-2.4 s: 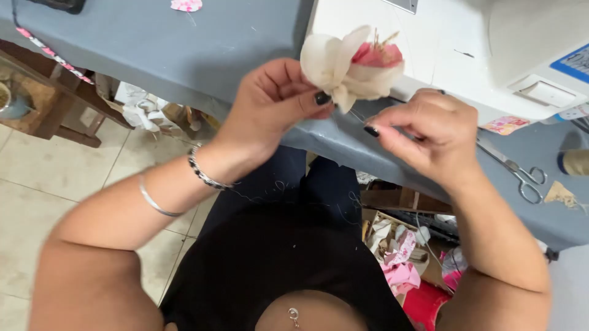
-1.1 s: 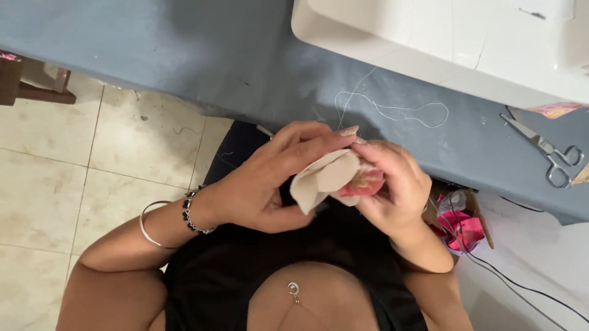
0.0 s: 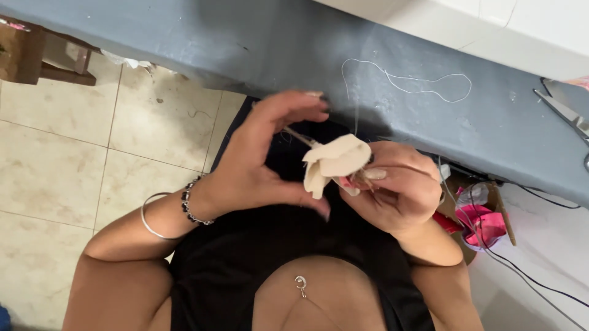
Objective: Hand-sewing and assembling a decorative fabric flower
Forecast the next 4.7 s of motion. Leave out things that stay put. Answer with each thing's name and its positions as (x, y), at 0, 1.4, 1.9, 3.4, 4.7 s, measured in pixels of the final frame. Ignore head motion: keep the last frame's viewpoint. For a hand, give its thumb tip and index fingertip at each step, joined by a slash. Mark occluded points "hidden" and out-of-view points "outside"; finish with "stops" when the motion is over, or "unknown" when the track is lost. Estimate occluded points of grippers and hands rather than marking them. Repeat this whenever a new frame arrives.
cream and pink fabric flower on a stick: (337, 164) (311, 177) (316, 180) (306, 168) (307, 171)
left hand: (318, 215)/(311, 100) (330, 186)/(334, 141) (333, 190)/(339, 132) (324, 179)/(329, 131) (320, 182)/(318, 136)
right hand: (339, 175)/(374, 174) (356, 170)/(351, 174) (364, 157)/(354, 149) (336, 177)/(341, 181) (349, 165)/(353, 159)

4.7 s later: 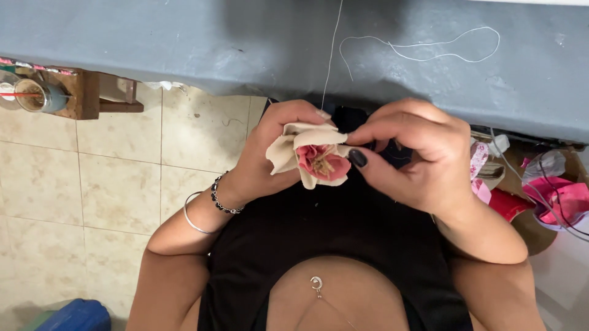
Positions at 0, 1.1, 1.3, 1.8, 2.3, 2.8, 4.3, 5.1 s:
cream and pink fabric flower on a stick: (311, 156) (319, 163) (316, 162) (297, 127) (313, 114) (312, 111) (309, 98) (329, 127)
left hand: (328, 166)/(318, 119) (331, 166)/(342, 131) (331, 171)/(337, 129) (326, 157)/(316, 89) (316, 151)/(320, 59) (309, 140)/(314, 65) (290, 145)/(314, 57) (336, 143)/(319, 105)
right hand: (354, 144)/(355, 137) (346, 137)/(363, 132) (345, 134)/(363, 128) (338, 132)/(341, 132) (348, 133)/(358, 126) (334, 163)/(364, 130) (359, 130)/(359, 120) (367, 131)/(368, 114)

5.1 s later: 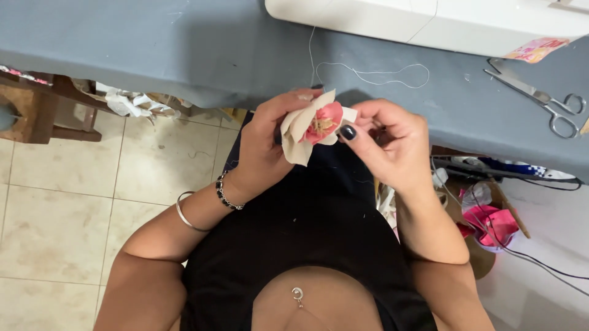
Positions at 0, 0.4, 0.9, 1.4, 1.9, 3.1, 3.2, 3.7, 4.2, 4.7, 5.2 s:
cream and pink fabric flower on a stick: (315, 125) (312, 133) (294, 113) (297, 117) (300, 111) (310, 122) (311, 121) (310, 125) (306, 140) (301, 151) (297, 156)
left hand: (322, 137)/(309, 103) (318, 147)/(308, 116) (304, 137)/(282, 83) (308, 146)/(302, 75) (292, 147)/(303, 121) (297, 149)/(306, 99) (298, 150)/(303, 97) (299, 148)/(309, 103) (283, 155)/(305, 132) (278, 159)/(305, 153) (274, 159)/(301, 153)
right hand: (346, 129)/(345, 116) (340, 113)/(346, 120) (353, 124)/(355, 120) (321, 133)/(321, 131) (320, 136)/(328, 134) (327, 136)/(332, 127) (318, 144)/(326, 130) (325, 132)/(312, 145) (370, 140)/(360, 148) (299, 113)/(306, 113) (326, 153)/(322, 135)

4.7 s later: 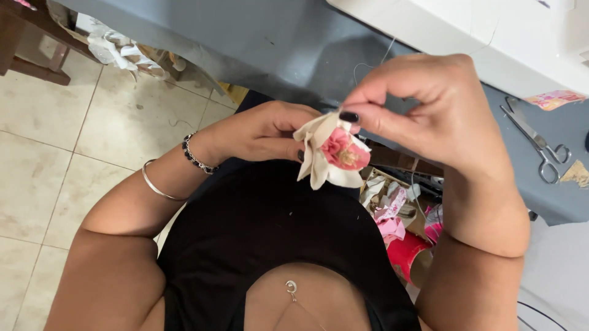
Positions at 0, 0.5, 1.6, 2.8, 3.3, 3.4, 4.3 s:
cream and pink fabric flower on a stick: (332, 150) (325, 153) (290, 145) (300, 130) (306, 123) (306, 123) (334, 148)
left hand: (306, 154)/(328, 152) (302, 153)/(323, 150) (298, 148)/(314, 119) (300, 158)/(309, 137) (313, 154)/(331, 90) (310, 157)/(317, 147) (311, 157)/(325, 149)
right hand: (345, 112)/(350, 112) (358, 157)/(358, 138) (385, 131)/(376, 111) (316, 152)/(316, 149) (319, 136)/(317, 133) (318, 136)/(317, 132) (338, 158)/(340, 159)

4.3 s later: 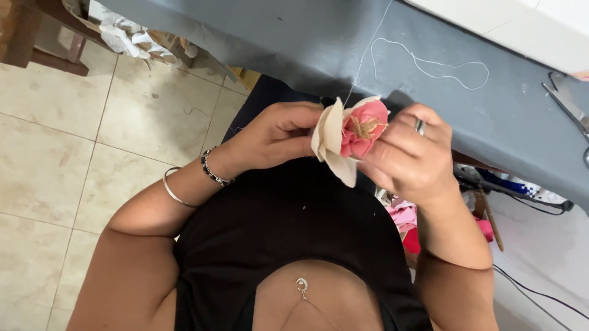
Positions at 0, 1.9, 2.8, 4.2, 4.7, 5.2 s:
cream and pink fabric flower on a stick: (350, 135) (320, 134) (320, 138) (320, 135) (323, 137) (327, 133)
metal scissors: (570, 109) (561, 105) (428, 178) (438, 126) (421, 131) (445, 140)
left hand: (325, 146)/(340, 136) (317, 174)/(333, 104) (332, 173)/(342, 115) (335, 155)/(336, 121) (339, 152)/(341, 125) (341, 153)/(335, 125)
right hand: (354, 147)/(357, 147) (572, 129)/(580, 103) (420, 204)/(452, 162) (355, 143)/(354, 131) (339, 147)/(346, 135) (353, 160)/(353, 133)

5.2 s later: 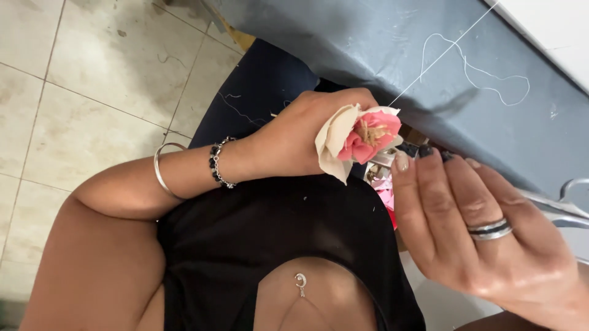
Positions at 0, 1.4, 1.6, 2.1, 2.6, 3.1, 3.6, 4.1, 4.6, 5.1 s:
cream and pink fabric flower on a stick: (357, 139) (349, 141) (354, 137) (355, 139) (356, 155) (352, 155) (356, 164) (321, 134) (307, 134) (313, 148)
metal scissors: (538, 204) (442, 165) (426, 160) (389, 201) (458, 209) (420, 211) (411, 211) (436, 180) (403, 139) (419, 146)
left hand: (368, 163)/(369, 131) (368, 181)/(354, 142) (371, 179)/(364, 136) (359, 162)/(344, 138) (376, 167)/(376, 142) (371, 180)/(366, 145) (373, 171)/(366, 142) (347, 173)/(349, 121) (331, 135)/(331, 93) (338, 145)/(352, 89)
right hand: (398, 187)/(401, 155) (439, 175)/(424, 153) (436, 172)/(446, 148) (389, 164)/(369, 160) (402, 167)/(418, 144) (376, 171)/(380, 161) (375, 177)/(377, 167) (384, 154)/(401, 141) (356, 142)/(355, 147) (370, 141)/(364, 141)

